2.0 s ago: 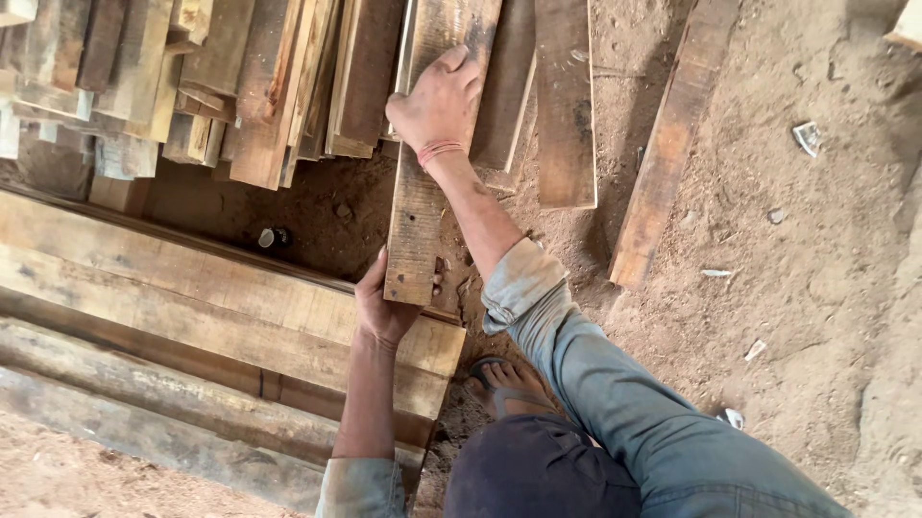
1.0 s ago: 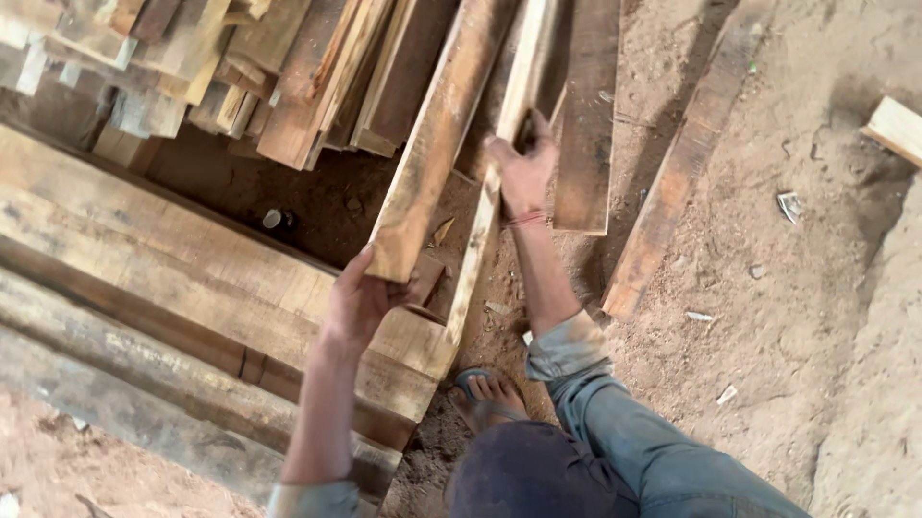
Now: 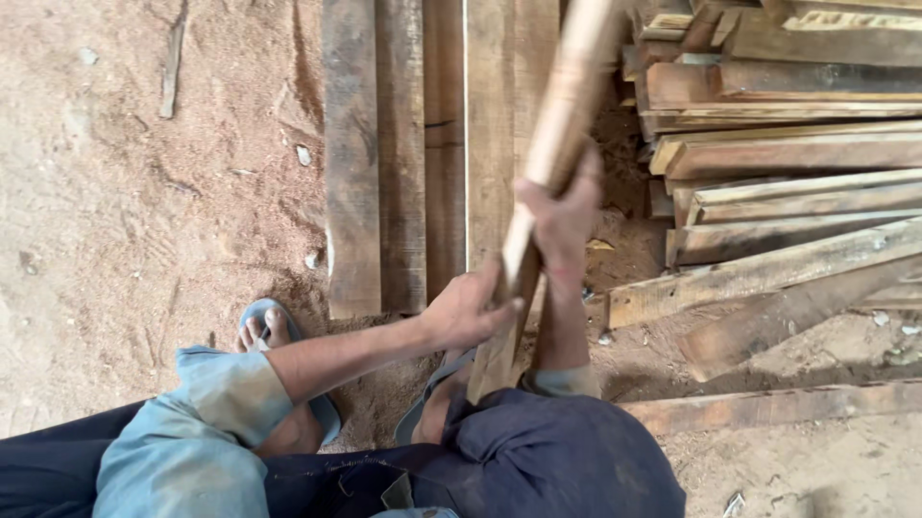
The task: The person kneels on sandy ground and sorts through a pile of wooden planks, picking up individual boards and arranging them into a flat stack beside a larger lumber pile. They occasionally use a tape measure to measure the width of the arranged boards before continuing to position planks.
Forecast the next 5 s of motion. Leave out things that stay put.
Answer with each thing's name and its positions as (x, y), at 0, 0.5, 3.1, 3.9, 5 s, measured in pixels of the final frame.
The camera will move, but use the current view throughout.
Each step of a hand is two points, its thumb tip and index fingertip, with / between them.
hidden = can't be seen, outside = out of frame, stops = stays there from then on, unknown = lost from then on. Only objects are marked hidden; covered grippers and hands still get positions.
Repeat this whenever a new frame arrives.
brown plank with pale edge: (555, 158) (438, 115) (440, 221) stops
white tape measure: (560, 374) (560, 374) (560, 374) (572, 336) (593, 190)
left hand: (514, 305)/(503, 265) (456, 306)/(431, 225) (351, 155)/(335, 134) (419, 199)/(428, 183) (320, 153)/(310, 167)
right hand: (520, 181)/(570, 127) (412, 167)/(455, 97) (501, 338)/(539, 273) (583, 337)/(566, 311) (571, 178)/(585, 182)

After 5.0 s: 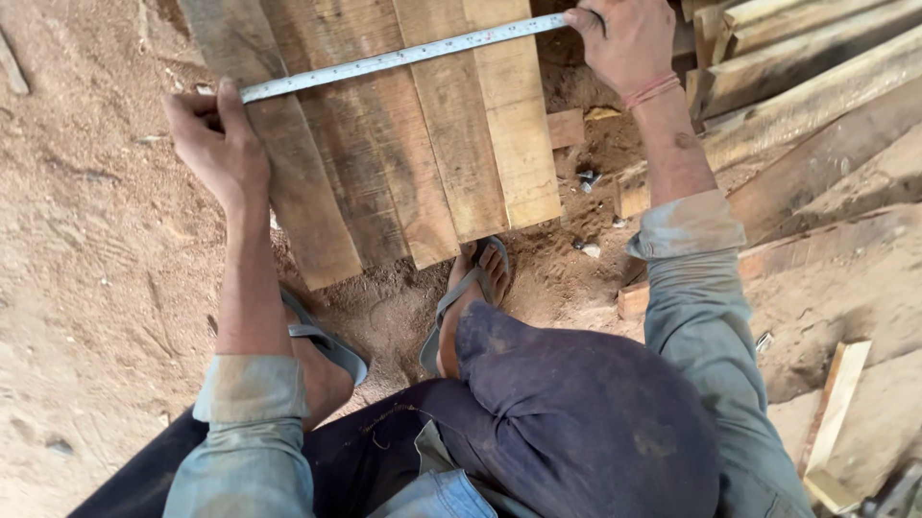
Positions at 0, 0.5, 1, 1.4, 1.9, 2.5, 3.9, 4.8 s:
white tape measure: (591, 20) (593, 36) (596, 51) (568, 278) hidden hidden (560, 259) (560, 259)
small black marking chalk: (588, 178) (588, 178) (588, 178) (588, 178) (588, 178) (588, 178) (590, 183) outside
left hand: (221, 68)/(218, 90) (216, 70)/(212, 98) (252, 100)/(170, 79) (445, 292)/(440, 208) (409, 293)/(422, 226) (410, 286)/(423, 220) (417, 253)/(413, 188) (282, 8)/(201, 4)

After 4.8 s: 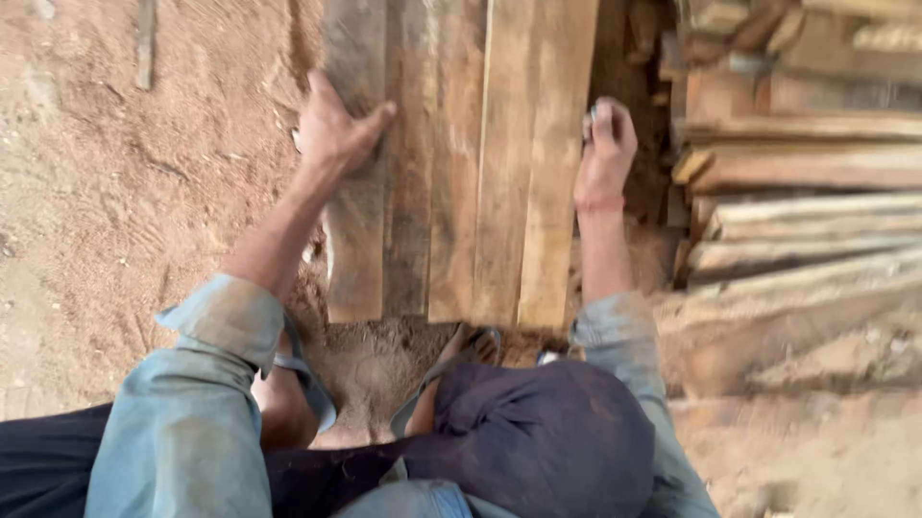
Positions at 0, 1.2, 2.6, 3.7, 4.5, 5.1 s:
small black marking chalk: (591, 124) (428, 113) (357, 77) (558, 94) hidden hidden
left hand: (392, 104)/(329, 80) (487, 225)/(452, 153) (489, 226)/(450, 157) (469, 216)/(448, 147) (362, 112)/(320, 62) (333, 91)/(292, 35)
right hand: (601, 91)/(597, 87) (435, 107)/(428, 106) (358, 71)/(334, 69) (561, 74)/(567, 71) (546, 297)/(545, 287) (547, 358)/(550, 356)

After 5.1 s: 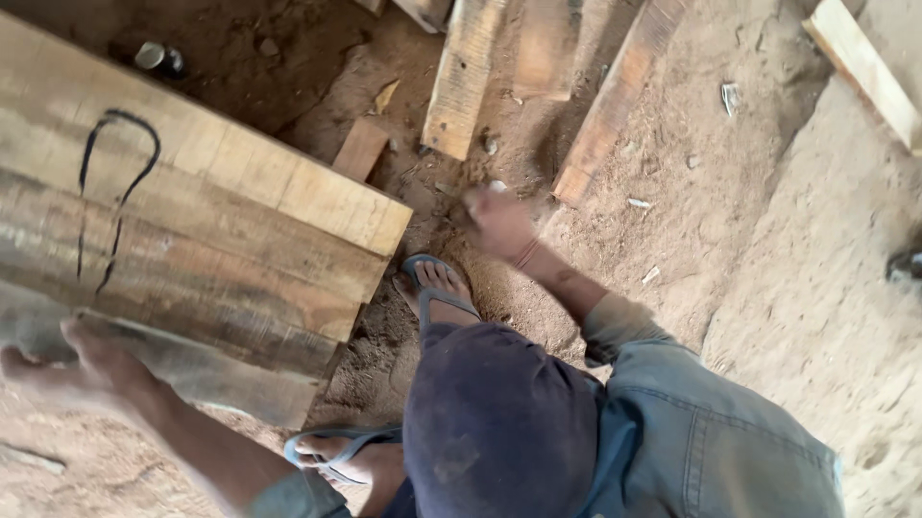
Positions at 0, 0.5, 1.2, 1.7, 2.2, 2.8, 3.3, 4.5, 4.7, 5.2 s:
weathered plank with nail holes: (464, 75) (464, 75) outside (361, 105) (134, 341) (132, 252) (143, 184) (76, 143) (111, 143) (145, 233)
reddish-brown plank: (547, 50) (540, 36) (589, 88) (544, 66) (451, 58) stops
brown plank with orange end: (617, 101) (617, 101) (617, 101) (617, 101) (639, 94) (631, 126) (222, 221) outside outside outside
left hand: (72, 325)/outside (235, 230)/(187, 213) (473, 103)/(427, 29) (403, 265)/(345, 200) (222, 345)/(109, 329) (242, 291)/(156, 312) (268, 233)/(180, 263) (188, 324)/(52, 361) (187, 336)/(58, 371) (211, 314)/(99, 351)
right hand: (471, 204)/(471, 200) outside (611, 181)/(544, 148) (497, 171)/(545, 141) (584, 92)/(659, 68) (591, 151)/(586, 133) (487, 169)/(464, 131) (118, 273)/(86, 221) (176, 243)/(95, 154) (245, 308)/(188, 263)

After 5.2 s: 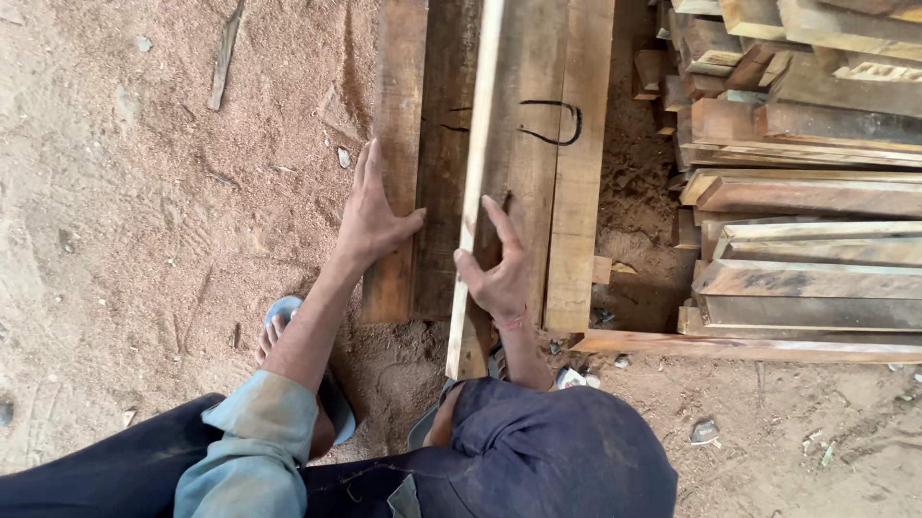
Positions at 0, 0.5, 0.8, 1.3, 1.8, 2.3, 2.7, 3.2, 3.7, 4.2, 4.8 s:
weathered plank with nail holes: (487, 158) (455, 152) (445, 157) (441, 208) (442, 199) (445, 160) stops
reddish-brown plank: (749, 348) (749, 348) (749, 348) (749, 348) (749, 348) (749, 348) (749, 348) (707, 363) (746, 421) (832, 396) (520, 194)
brown plank with orange end: (396, 151) (393, 152) (388, 171) (386, 222) (393, 201) (416, 157) (440, 191) (431, 194) (429, 194) (445, 142) (404, 169)
left hand: (421, 216)/(364, 141) (412, 196)/(371, 137) (409, 195)/(371, 134) (432, 186)/(377, 132) (430, 186)/(367, 129) (425, 197)/(359, 142) (399, 195)/(328, 142) (385, 197)/(318, 140) (392, 190)/(318, 135) (420, 192)/(355, 137) (430, 189)/(355, 133)
right hand: (462, 251)/(485, 199) (425, 227)/(427, 185) (422, 228)/(419, 186) (415, 258)/(447, 196) (400, 333)/(414, 281) (397, 318)/(404, 265) (637, 304)/(697, 315) (686, 364)/(700, 365) (697, 429)/(700, 387) (673, 406)/(732, 395) (464, 249)/(508, 196)

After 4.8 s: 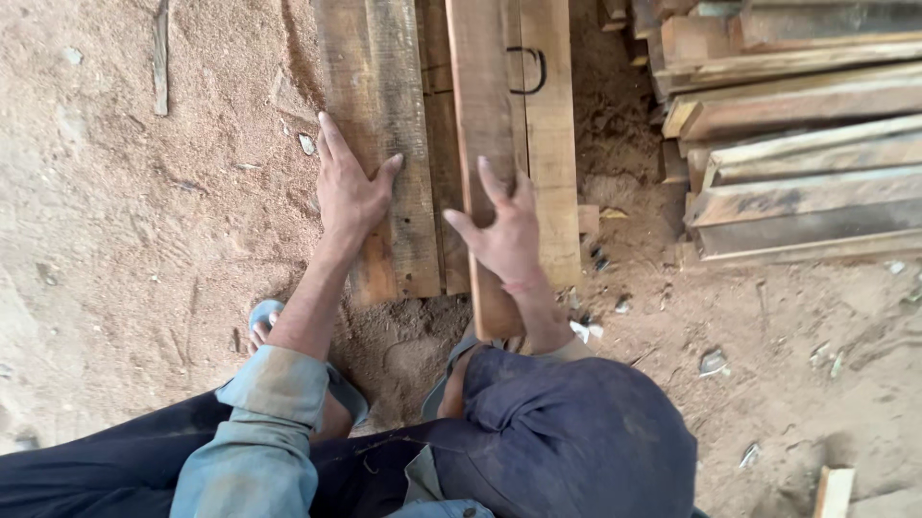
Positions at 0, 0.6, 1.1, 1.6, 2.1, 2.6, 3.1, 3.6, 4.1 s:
reddish-brown plank: (487, 151) (451, 151) (457, 154) (456, 112) stops
brown plank with orange end: (356, 144) (358, 161) (351, 156) (322, 144) (326, 134) (334, 124) (350, 115) (350, 120) (339, 141)
dark-stained gray plank: (807, 194) (807, 194) (807, 194) (807, 194) (789, 261) (766, 273) (554, 147) (496, 117) (494, 147)
left hand: (400, 160)/(310, 113) (400, 166)/(310, 121) (391, 164)/(326, 117) (364, 169)/(303, 124) (364, 166)/(312, 116) (384, 161)/(325, 105) (375, 134)/(315, 83) (378, 134)/(313, 83) (355, 127)/(311, 78)
right hand: (443, 217)/(480, 155) (426, 251)/(452, 167) (435, 301)/(451, 233) (634, 185)/(685, 174) (703, 280)/(726, 259) (667, 287)/(688, 290) (526, 275)/(564, 218) (473, 203)/(532, 150) (477, 235)/(527, 170)

